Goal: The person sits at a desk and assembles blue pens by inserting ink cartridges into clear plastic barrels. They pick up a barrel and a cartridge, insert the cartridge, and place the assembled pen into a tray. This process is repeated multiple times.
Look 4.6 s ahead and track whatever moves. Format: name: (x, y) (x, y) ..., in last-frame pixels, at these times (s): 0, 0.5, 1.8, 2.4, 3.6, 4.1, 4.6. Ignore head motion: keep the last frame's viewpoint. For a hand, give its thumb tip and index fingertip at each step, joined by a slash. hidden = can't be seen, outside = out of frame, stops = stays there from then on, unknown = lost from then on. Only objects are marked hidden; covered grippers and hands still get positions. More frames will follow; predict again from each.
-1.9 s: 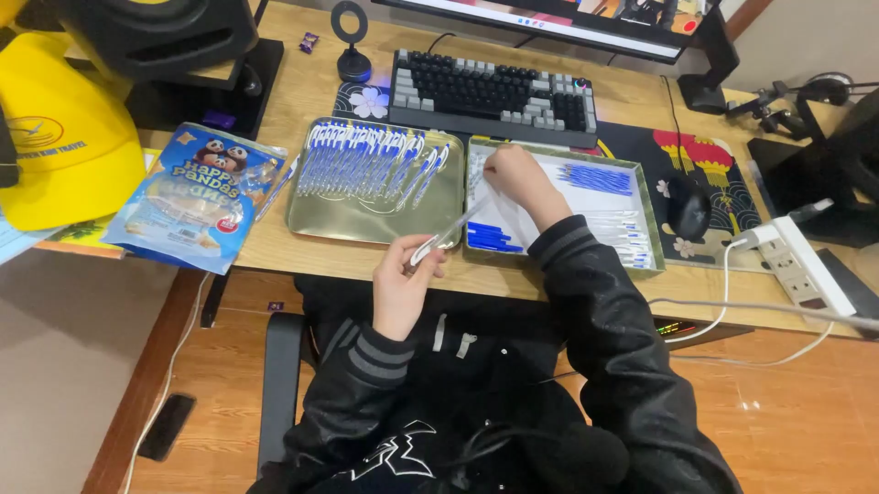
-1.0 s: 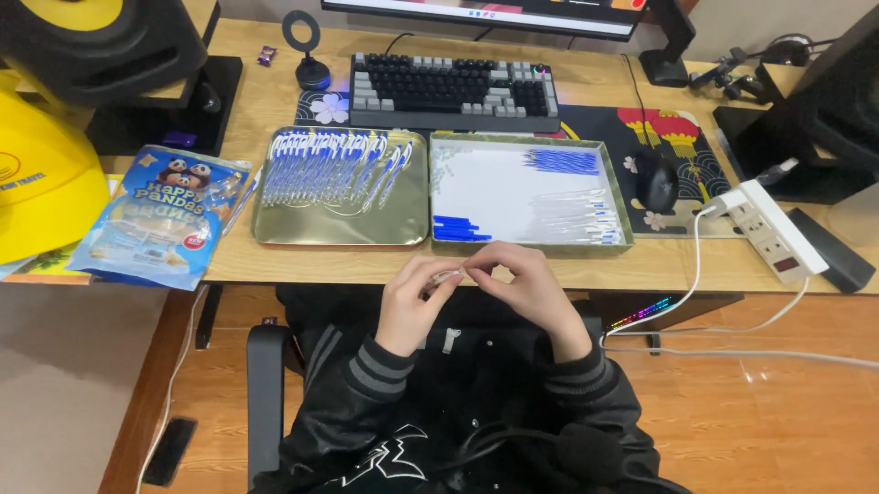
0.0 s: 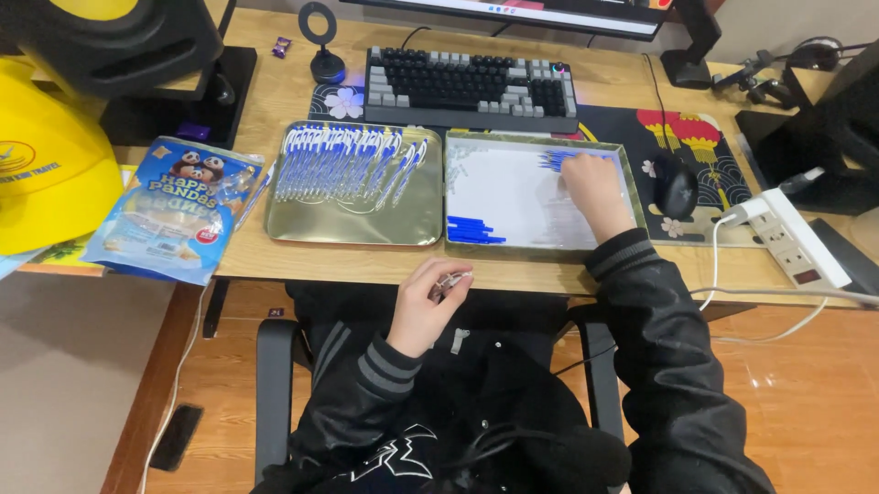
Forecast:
clear pen barrel with white clip: (445, 284) (443, 287) (425, 278) (433, 268) (427, 264) (453, 273) (448, 280)
blue ink cartridge: hidden (572, 155) (482, 256) (505, 224) hidden hidden hidden
blue pen plunger: hidden hidden hidden hidden (484, 211) (491, 256) (495, 269)
left hand: (469, 278)/(470, 268) (468, 280)/(467, 270) (449, 268)/(455, 259) (464, 257)/(465, 247) (454, 253)/(456, 236) (475, 270)/(476, 254) (474, 275)/(474, 262)
right hand: (575, 176)/(570, 177) (570, 167)/(568, 160) (499, 259)/(494, 249) (522, 210)/(519, 201) (475, 219)/(478, 202) (490, 255)/(489, 245) (487, 269)/(480, 261)

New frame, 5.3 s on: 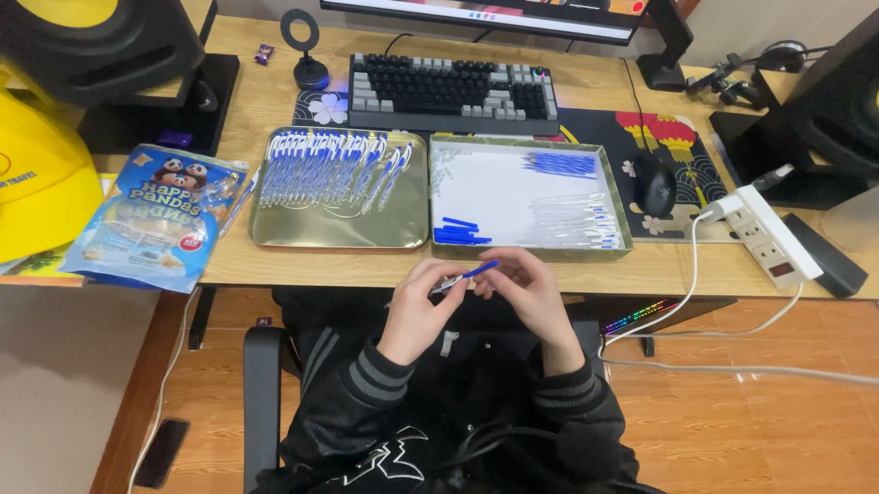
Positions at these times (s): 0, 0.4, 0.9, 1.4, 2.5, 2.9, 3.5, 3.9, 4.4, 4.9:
clear pen barrel with white clip: (444, 285) (444, 283) (446, 281) (442, 279) (386, 207) (426, 159) (414, 159) (404, 152) (413, 156) (412, 154)
left hand: (465, 282)/(467, 273) (467, 279)/(467, 267) (471, 278)/(469, 264) (464, 276)/(461, 258) (393, 213)/(393, 187) (437, 163)/(424, 170) (427, 176)/(421, 174) (413, 177)/(404, 164) (406, 171)/(403, 162) (408, 178)/(403, 160)
right hand: (483, 273)/(478, 254) (485, 266)/(483, 251) (479, 267)/(483, 246) (470, 276)/(458, 262) (572, 233)/(557, 238) (605, 192)/(598, 188) (588, 196)/(586, 189) (586, 199)/(584, 189) (574, 218)/(574, 213) (576, 211)/(573, 204)

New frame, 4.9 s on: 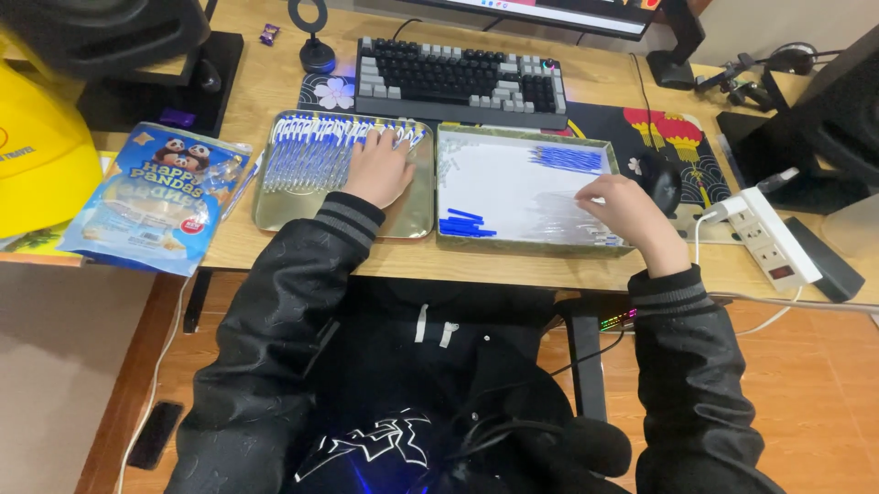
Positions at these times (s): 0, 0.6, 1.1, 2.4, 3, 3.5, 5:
clear pen barrel with white clip: (415, 141) (400, 163) stops
clear pen barrel with white clip: hidden (481, 161) (418, 208) (455, 250) (450, 255) (448, 257) (428, 266)
blue ink cartridge: hidden hidden hidden hidden hidden (554, 145) (487, 213)
left hand: (410, 166)/(406, 148) (454, 198)/(464, 172) (420, 221)/(425, 199) (464, 256)/(465, 237) (455, 253)/(464, 248) (457, 251)/(466, 241) (453, 258)/(455, 250)
right hand: (578, 206)/(575, 198) (505, 141)/(496, 151) (484, 158)/(476, 149) (470, 242)/(467, 212) (568, 164)/(566, 167) (558, 159)/(561, 154) (467, 226)/(467, 222)

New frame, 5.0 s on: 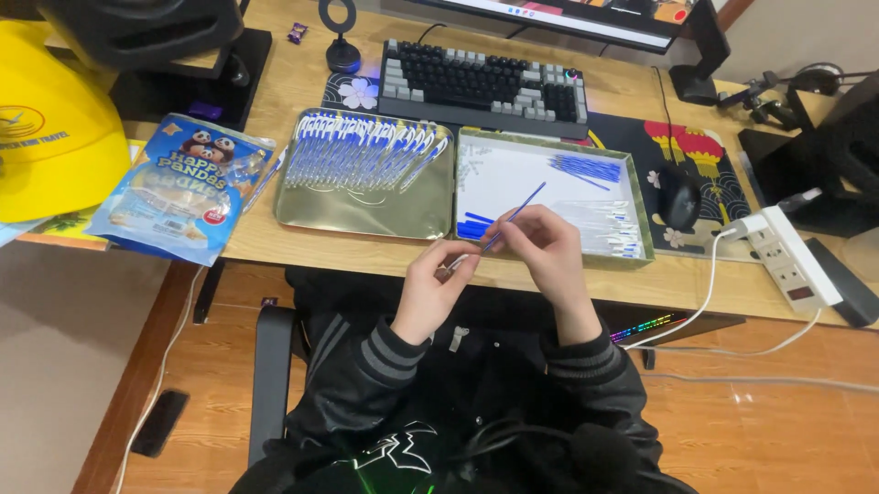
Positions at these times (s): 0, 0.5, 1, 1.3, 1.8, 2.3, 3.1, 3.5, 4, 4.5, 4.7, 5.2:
clear pen barrel with white clip: (452, 265) (434, 257) (429, 258) (436, 257) (434, 259) (451, 265) (445, 267) (449, 271) (457, 269) (456, 268) (456, 268) (456, 243)
blue ink cartridge: (515, 214) (496, 206) hidden hidden hidden hidden hidden hidden hidden hidden hidden hidden
blue pen plunger: hidden hidden hidden (483, 215) (485, 246) (490, 241) (486, 256) (500, 253) (493, 249) (488, 250) (484, 248) hidden
left hand: (477, 258)/(480, 250) (458, 249)/(461, 241) (455, 245)/(460, 236) (460, 244)/(465, 237) (461, 246)/(465, 237) (475, 259)/(477, 249) (473, 257)/(474, 249) (479, 263)/(482, 255) (481, 265)/(483, 250) (479, 262)/(480, 247) (478, 261)/(481, 246) (464, 242)/(467, 211)
right hand: (494, 226)/(494, 222) (470, 220)/(475, 212) (473, 218)/(464, 213) (478, 217)/(476, 209) (471, 251)/(467, 241) (483, 248)/(483, 231) (487, 258)/(480, 249) (498, 255)/(492, 250) (493, 247)/(487, 246) (488, 248)/(483, 242) (495, 243)/(493, 234) (552, 122)/(550, 120)

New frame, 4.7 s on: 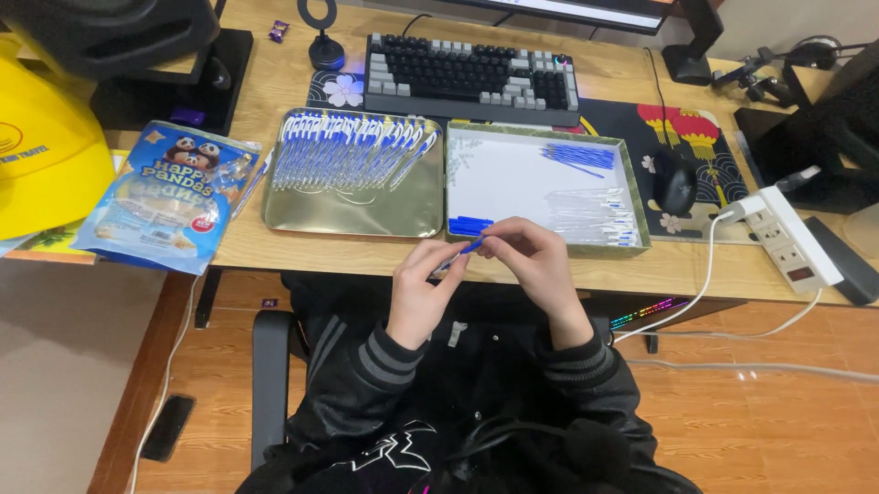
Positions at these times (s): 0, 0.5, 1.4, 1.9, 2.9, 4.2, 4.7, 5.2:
clear pen barrel with white clip: (445, 266) (445, 238) (419, 176) (414, 179) (411, 179) (434, 199) (430, 136) (434, 138)
left hand: (468, 258)/(470, 243) (453, 240)/(455, 208) (434, 192)/(441, 180) (429, 195)/(434, 181) (425, 192)/(432, 178) (425, 172)/(401, 138) (439, 134)/(441, 112) (443, 158)/(431, 158)
right hand: (483, 240)/(482, 231) (538, 112)/(537, 109) (567, 46)/(572, 46) (561, 51)/(565, 49) (561, 51)/(567, 52) (539, 60)/(524, 58) (567, 178)/(556, 165) (577, 175)/(571, 168)

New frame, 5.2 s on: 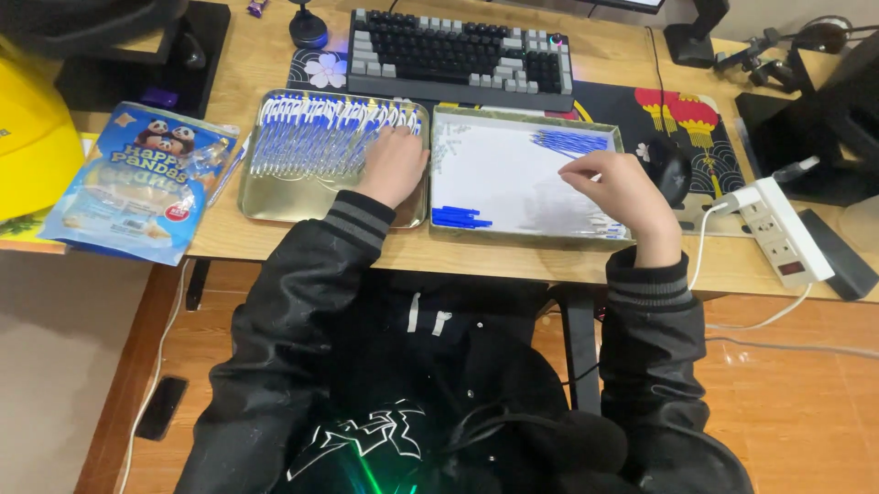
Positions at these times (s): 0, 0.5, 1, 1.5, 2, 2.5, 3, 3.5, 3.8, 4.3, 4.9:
clear pen barrel with white clip: (415, 134) (411, 153) stops
clear pen barrel with white clip: hidden (569, 187) (433, 177) (383, 216) (415, 258) (451, 264) (444, 261) (445, 256) (443, 263) (443, 267) (421, 261)
blue ink cartridge: hidden hidden hidden hidden hidden (558, 163) (558, 163) (563, 156) (565, 153) (568, 150) (459, 251)
left hand: (426, 154)/(414, 153) (436, 167)/(446, 154) (428, 199)/(434, 171) (390, 219)/(377, 206) (412, 241)/(409, 245) (468, 265)/(473, 241) (458, 262)/(467, 236) (457, 260)/(464, 228) (459, 265)/(468, 229) (461, 265)/(471, 244) (448, 256)/(449, 244)
right hand: (564, 178)/(558, 169) (561, 184)/(557, 182) (469, 146)/(461, 135) (469, 127)/(467, 128) (465, 136)/(460, 122) (473, 249)/(471, 243) (463, 250)/(461, 245) (542, 160)/(537, 153) (562, 153)/(562, 154) (570, 151)/(571, 140) (477, 248)/(464, 247)

